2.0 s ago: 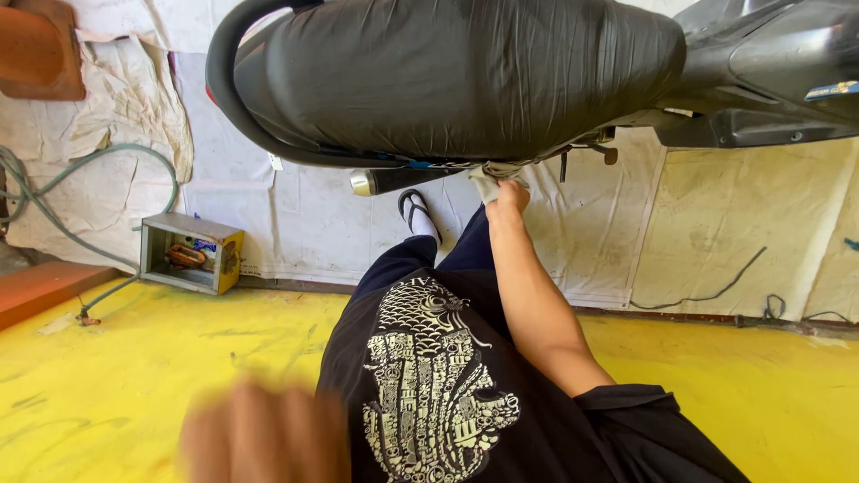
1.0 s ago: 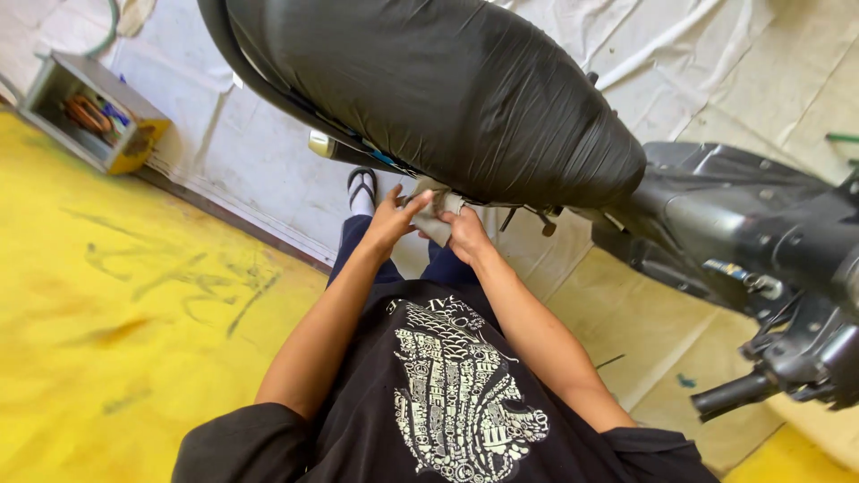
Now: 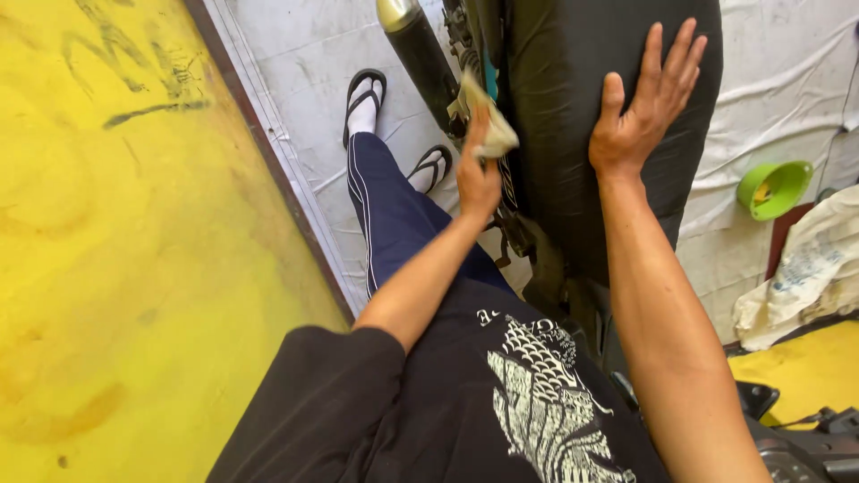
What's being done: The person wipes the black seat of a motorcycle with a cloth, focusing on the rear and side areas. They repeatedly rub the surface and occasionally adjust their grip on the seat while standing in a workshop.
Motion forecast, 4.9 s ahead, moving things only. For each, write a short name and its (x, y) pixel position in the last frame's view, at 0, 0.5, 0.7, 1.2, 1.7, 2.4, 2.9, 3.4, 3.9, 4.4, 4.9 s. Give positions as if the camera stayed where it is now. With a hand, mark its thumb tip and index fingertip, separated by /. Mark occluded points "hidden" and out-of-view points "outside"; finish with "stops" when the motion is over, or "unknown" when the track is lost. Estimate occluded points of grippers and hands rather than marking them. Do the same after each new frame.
beige wiping cloth: (486, 118) (486, 28) (490, 139) (475, 50) (469, 74) (492, 125) (510, 173) (503, 109) (485, 54) (487, 75) (491, 131)
left hand: (493, 143)/(483, 104) (487, 54)/(485, 25) (488, 161)/(485, 121) (476, 78)/(473, 55) (471, 92)/(469, 76) (502, 149)/(490, 122) (513, 196)/(512, 161) (509, 139)/(515, 105) (483, 96)/(496, 90) (501, 125)/(504, 120) (496, 148)/(489, 115)
right hand: (609, 73)/(654, 28) (619, 76)/(654, 31) (616, 72)/(648, 27) (617, 72)/(648, 24) (615, 70)/(643, 19) (622, 51)/(654, 1) (621, 46)/outside (620, 47)/outside (614, 48)/outside (612, 49)/outside (608, 47)/outside

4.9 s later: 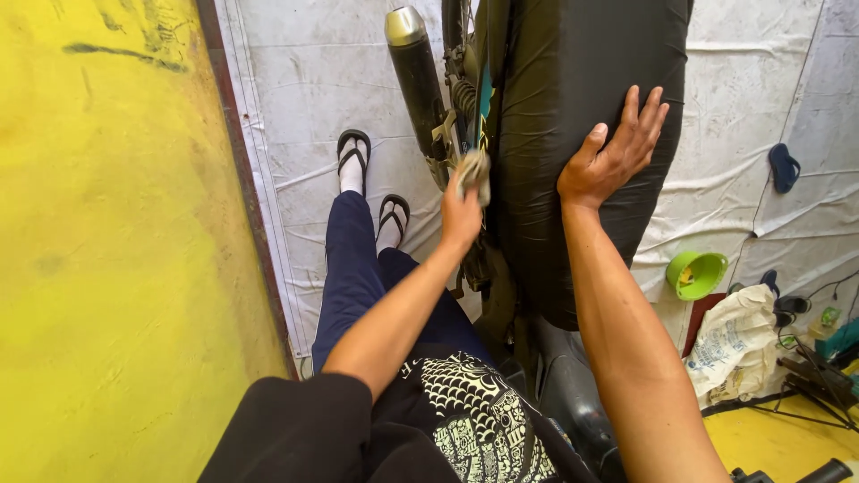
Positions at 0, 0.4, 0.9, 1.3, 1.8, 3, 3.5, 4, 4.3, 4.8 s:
beige wiping cloth: (472, 174) (450, 199) (456, 162) (498, 29) (468, 173) (468, 116) (482, 116) (470, 222) (469, 240) (521, 299)
left hand: (475, 191)/(473, 159) (469, 204)/(468, 213) (471, 174)/(466, 174) (507, 46)/(503, 18) (478, 184)/(475, 170) (473, 136)/(468, 124) (486, 148)/(485, 115) (469, 236)/(472, 213) (487, 242)/(470, 216) (511, 309)/(530, 264)
right hand: (599, 127)/(632, 88) (603, 131)/(636, 94) (610, 133)/(642, 95) (607, 140)/(641, 102) (602, 139)/(635, 100) (602, 130)/(637, 91) (602, 131)/(636, 92) (603, 125)/(638, 86) (565, 177)/(578, 151) (499, 343)/(514, 310)

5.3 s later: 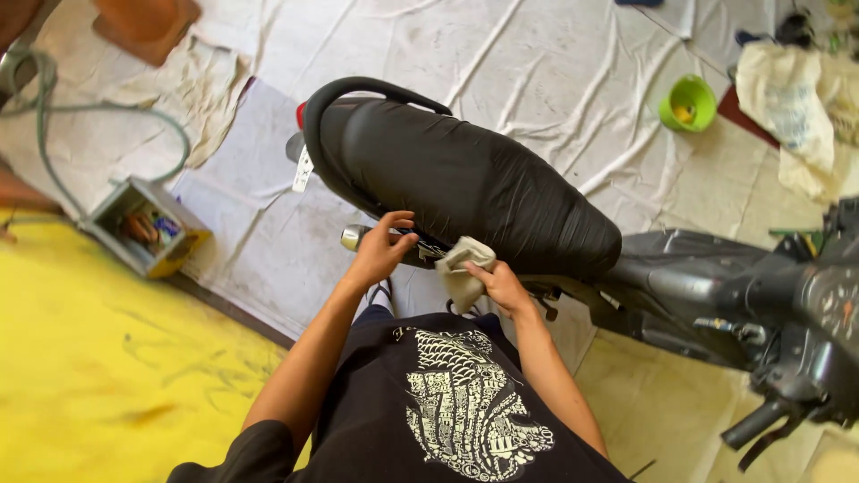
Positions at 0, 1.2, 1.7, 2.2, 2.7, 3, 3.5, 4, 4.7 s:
beige wiping cloth: (464, 270) (463, 273) (454, 267) (435, 249) (416, 229) (492, 265) (461, 269) (406, 273) (373, 245)
left hand: (413, 240)/(410, 217) (394, 231)/(392, 218) (389, 229)/(388, 218) (389, 217)/(392, 209) (380, 224)/(382, 217) (379, 221)/(382, 214) (379, 230)/(384, 221) (388, 243)/(398, 242) (375, 247)/(381, 243)
right hand: (465, 265)/(465, 265) (487, 272)/(488, 284) (476, 267)/(479, 269) (462, 250)/(466, 252) (442, 227)/(446, 231) (513, 260)/(510, 263) (478, 262)/(487, 263) (402, 275)/(404, 254) (376, 279)/(372, 266)

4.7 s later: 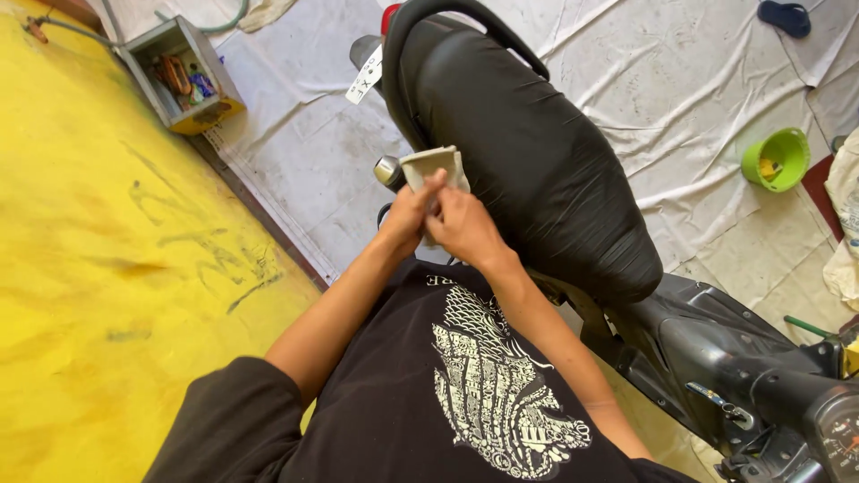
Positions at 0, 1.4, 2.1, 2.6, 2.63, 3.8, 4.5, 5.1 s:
beige wiping cloth: (435, 174) (448, 219) (422, 193) (467, 251) (458, 244) (474, 254) (460, 238) (406, 159)
left hand: (435, 177)/(437, 175) (459, 226)/(440, 205) (435, 201)/(437, 193) (469, 249)/(480, 250) (463, 243)/(472, 240) (483, 256)/(488, 258) (463, 235)/(468, 237) (418, 168)/(427, 163)
right hand: (429, 212)/(429, 196) (466, 120)/(477, 81) (470, 117)/(480, 79) stops

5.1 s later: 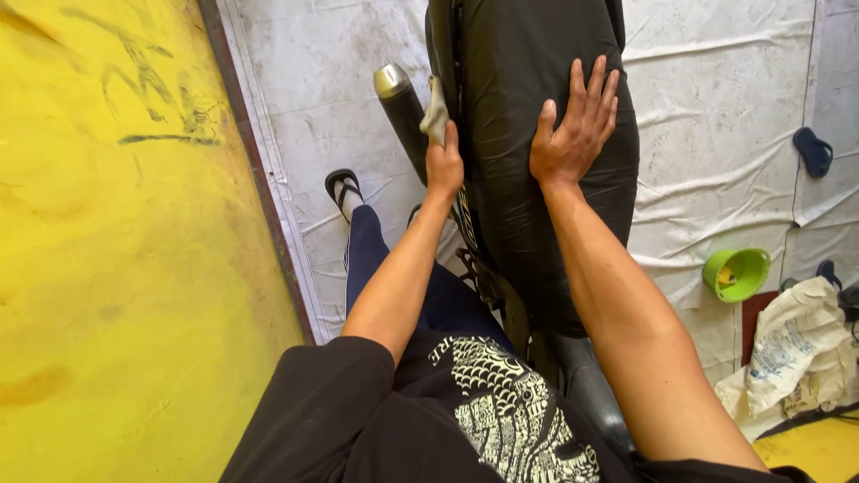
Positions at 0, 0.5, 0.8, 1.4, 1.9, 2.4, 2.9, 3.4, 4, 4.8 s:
beige wiping cloth: (435, 114) (439, 196) (437, 105) (443, 220) (469, 206) (434, 197) (433, 234) (431, 218) (415, 231) (397, 206)
left hand: (448, 131)/(454, 129) (449, 203)/(451, 202) (456, 121)/(451, 123) (448, 218)/(450, 211) (485, 168)/(480, 164) outside (487, 25)/(485, 16) (484, 31)/(482, 28) (472, 23)/(470, 25) (398, 142)/(385, 137)
right hand: (549, 105)/(578, 64) (549, 107)/(575, 66) (550, 103)/(576, 65) (482, 233)/(489, 207) (475, 219)/(486, 201) (440, 190)/(453, 192) (454, 223)/(462, 224) (458, 223)/(465, 229) (441, 238)/(442, 239) (431, 217)/(432, 230)

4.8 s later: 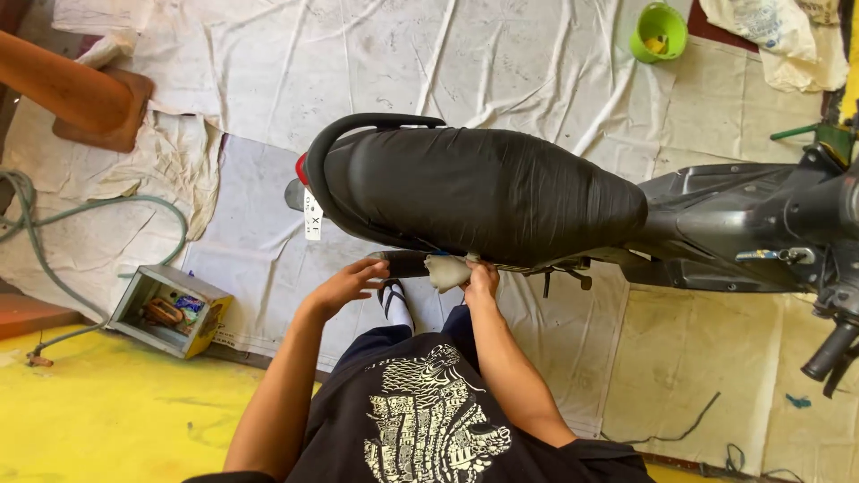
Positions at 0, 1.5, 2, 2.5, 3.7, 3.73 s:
beige wiping cloth: (447, 272) (391, 294) (353, 279) (375, 301) (417, 276) (418, 276)
left hand: (383, 262)/(384, 263) (379, 309)/(382, 291) (339, 289)/(333, 275) (358, 296)/(361, 299) (423, 273)/(425, 274) (424, 273)/(426, 274)
right hand: (466, 255)/(479, 258) (425, 305)/(420, 275) (379, 288)/(357, 278) (389, 270)/(373, 254) unknown

